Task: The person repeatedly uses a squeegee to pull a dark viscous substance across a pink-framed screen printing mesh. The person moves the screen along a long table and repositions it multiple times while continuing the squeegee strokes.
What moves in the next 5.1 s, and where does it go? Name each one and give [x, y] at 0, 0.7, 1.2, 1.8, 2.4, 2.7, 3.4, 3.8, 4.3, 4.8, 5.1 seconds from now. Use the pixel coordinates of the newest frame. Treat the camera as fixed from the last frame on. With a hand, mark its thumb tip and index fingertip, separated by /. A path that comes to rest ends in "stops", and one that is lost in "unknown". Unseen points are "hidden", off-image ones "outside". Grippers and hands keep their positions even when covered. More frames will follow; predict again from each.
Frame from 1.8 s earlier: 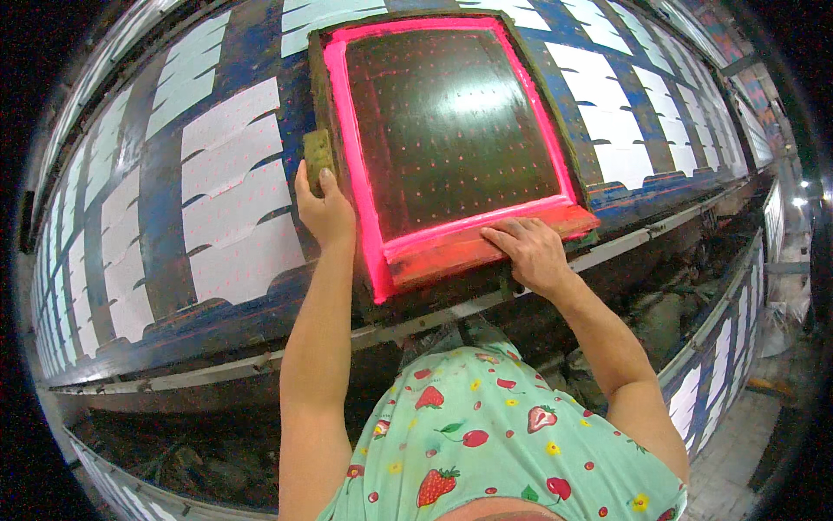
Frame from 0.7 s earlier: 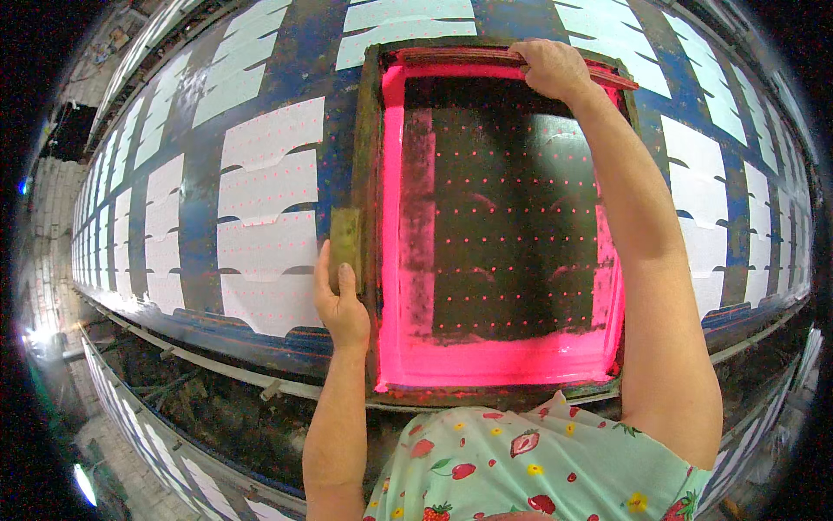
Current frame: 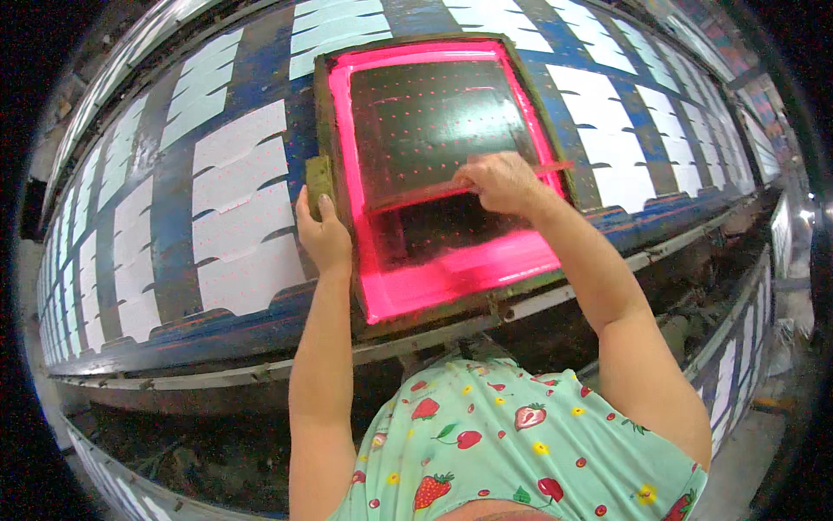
pink-edged screen printing frame: [441, 160] [447, 155] [441, 155] [448, 156] [538, 133] [581, 139] [606, 143] stops
red-orange squeegee: [466, 188] [492, 278] [472, 282] [483, 288] [579, 247] [619, 241] [633, 234] [641, 225] [641, 222] [632, 183] [605, 117]
left hand: [323, 195]/[306, 186] [330, 187]/[312, 191] [322, 191]/[310, 196] [321, 199]/[312, 204] [432, 156]/[417, 155] [520, 154]/[505, 151] [537, 155]/[520, 158] [750, 228]/[732, 180] unknown
right hand: [480, 187]/[462, 182] [481, 310]/[481, 280] [566, 224]/[567, 211] [574, 220]/[569, 208] [630, 199]/[626, 190] [652, 201]/[650, 195] [668, 210]/[669, 193] [658, 231]/[651, 221] [651, 224]/[640, 217] [638, 186]/[629, 175] [610, 121]/[600, 111]

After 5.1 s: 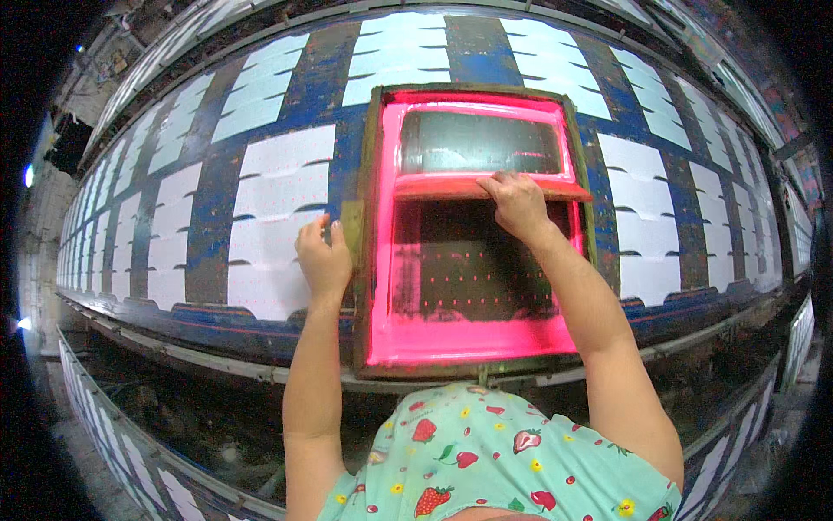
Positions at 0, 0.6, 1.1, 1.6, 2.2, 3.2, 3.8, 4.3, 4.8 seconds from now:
pink-edged screen printing frame: [478, 221] [478, 221] [478, 221] [478, 221] [488, 225] [491, 224] [592, 215] [629, 221] [635, 225]
red-orange squeegee: [492, 189] [483, 106] [489, 155] [497, 300] [493, 351] [487, 356] [600, 335] [643, 328] [653, 327]
left hand: [334, 219]/[327, 216] [334, 210]/[337, 230] [335, 210]/[334, 202] [348, 208]/[346, 197] [358, 228]/[338, 236] [351, 237]/[343, 236] [495, 225]/[478, 221] [569, 242]/[554, 237] [570, 241]/[552, 243]
right hand: [502, 195]/[484, 181] [492, 107]/[481, 101] [498, 158]/[487, 150] [501, 305]/[488, 294] [473, 377]/[484, 354] [597, 309]/[593, 301] [659, 295]/[660, 286] [685, 295]/[684, 287] [663, 342]/[659, 329]

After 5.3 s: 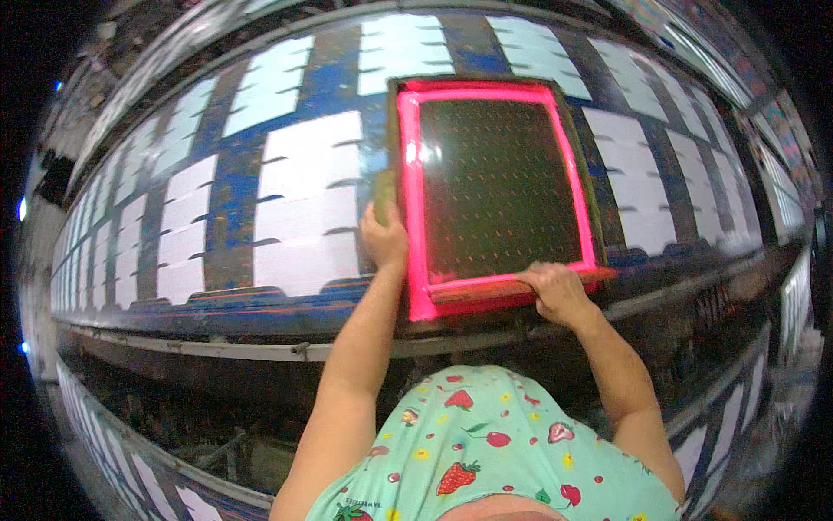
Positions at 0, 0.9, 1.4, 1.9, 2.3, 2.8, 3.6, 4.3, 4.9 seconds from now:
pink-edged screen printing frame: [495, 189] [495, 189] [495, 189] [495, 189] [495, 189] [495, 189] [500, 194] [532, 178] [622, 183]
red-orange squeegee: [521, 287] [496, 146] [483, 96] [495, 136] [513, 235] [517, 302] [503, 312] [535, 309] [629, 287]
left hand: [391, 203]/[371, 203] [380, 216]/[371, 210] [376, 221]/[368, 216] [374, 218]/[368, 212] [380, 205]/[366, 199] [394, 205]/[367, 201] [375, 210]/[362, 217] [387, 209]/[374, 206] [541, 197]/[527, 194]
right hand: [538, 292]/[520, 279] [501, 146]/[491, 141] [490, 98]/[480, 91] [505, 139]/[488, 133] [524, 240]/[508, 232] [503, 321]/[512, 298] [587, 267]/[585, 260] [614, 259]/[611, 253] [664, 250]/[662, 246]

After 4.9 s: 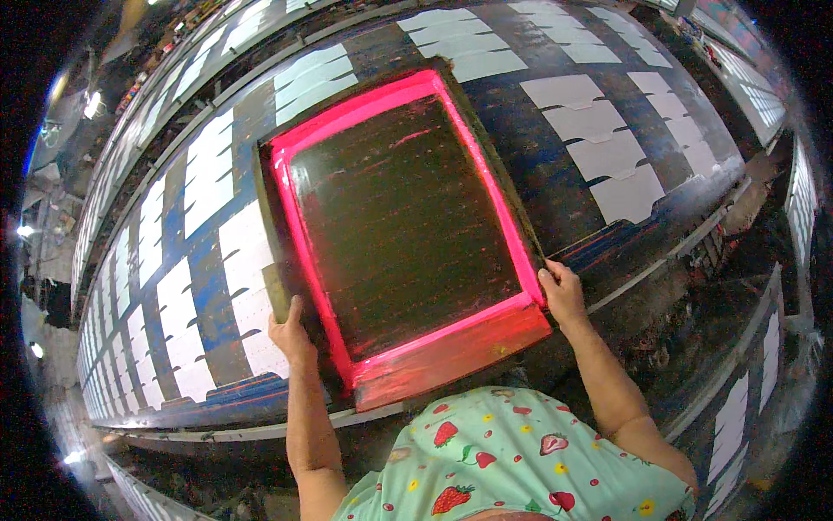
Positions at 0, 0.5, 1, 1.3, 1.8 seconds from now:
pink-edged screen printing frame: [401, 228] [451, 212] [450, 217] [442, 221] [442, 221]
red-orange squeegee: [453, 357] [502, 337] [501, 336] [498, 317] [505, 329]
left hand: [296, 297]/[291, 295] [341, 281]/[332, 279] [352, 275]/[340, 281] [354, 267]/[336, 276] [343, 268]/[333, 268]
right hand: [538, 272]/[541, 262] [578, 258]/[578, 246] [533, 345]/[514, 326] [512, 320]/[494, 311] [521, 327]/[498, 315]

